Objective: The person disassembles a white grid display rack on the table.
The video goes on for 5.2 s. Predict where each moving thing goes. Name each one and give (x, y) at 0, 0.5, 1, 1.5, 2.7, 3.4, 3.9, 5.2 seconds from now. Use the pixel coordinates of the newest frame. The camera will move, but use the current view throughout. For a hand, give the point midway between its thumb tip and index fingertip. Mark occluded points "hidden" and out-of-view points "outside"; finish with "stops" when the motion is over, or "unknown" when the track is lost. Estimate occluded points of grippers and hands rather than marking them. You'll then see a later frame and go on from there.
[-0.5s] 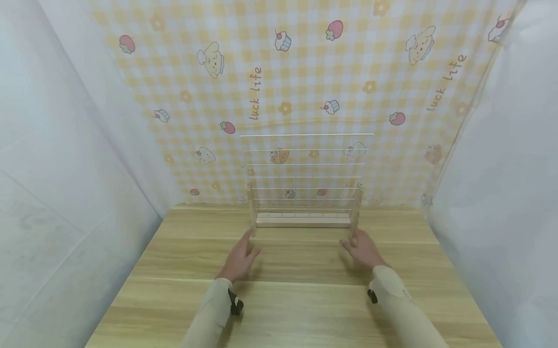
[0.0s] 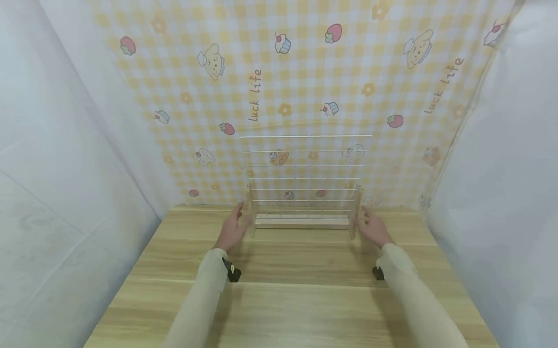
white wire grid panel: (304, 179) (304, 179) (304, 179) (299, 186) (286, 204) (286, 204) (285, 204) (301, 152)
wooden rack base: (303, 220) (303, 220) (302, 220) (300, 227) (289, 245) stops
left hand: (243, 209) (246, 186) (246, 186) (242, 201) (243, 246) stops
right hand: (357, 213) (359, 186) (356, 187) (349, 188) (321, 192) (302, 193) (300, 191) (322, 140)

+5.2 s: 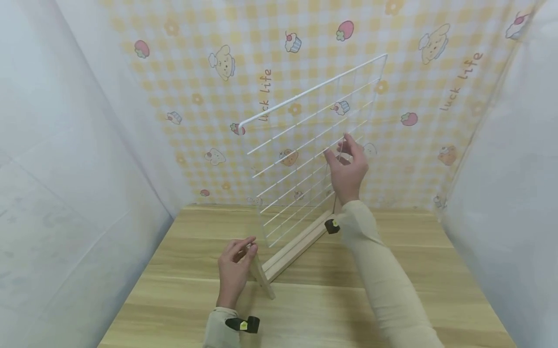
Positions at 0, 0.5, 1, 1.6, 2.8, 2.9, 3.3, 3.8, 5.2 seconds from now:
white wire grid panel: (311, 152) (337, 183) (355, 208) (360, 225) (367, 252) stops
wooden rack base: (299, 245) (302, 244) (302, 244) (303, 244) (290, 246) stops
left hand: (252, 244) (254, 245) (253, 246) (253, 248) (260, 267) (261, 268) (270, 273) (277, 273) (276, 271)
right hand: (333, 140) (362, 166) (372, 189) (374, 202) (365, 228) (364, 229) (356, 234) (352, 238) (350, 239)

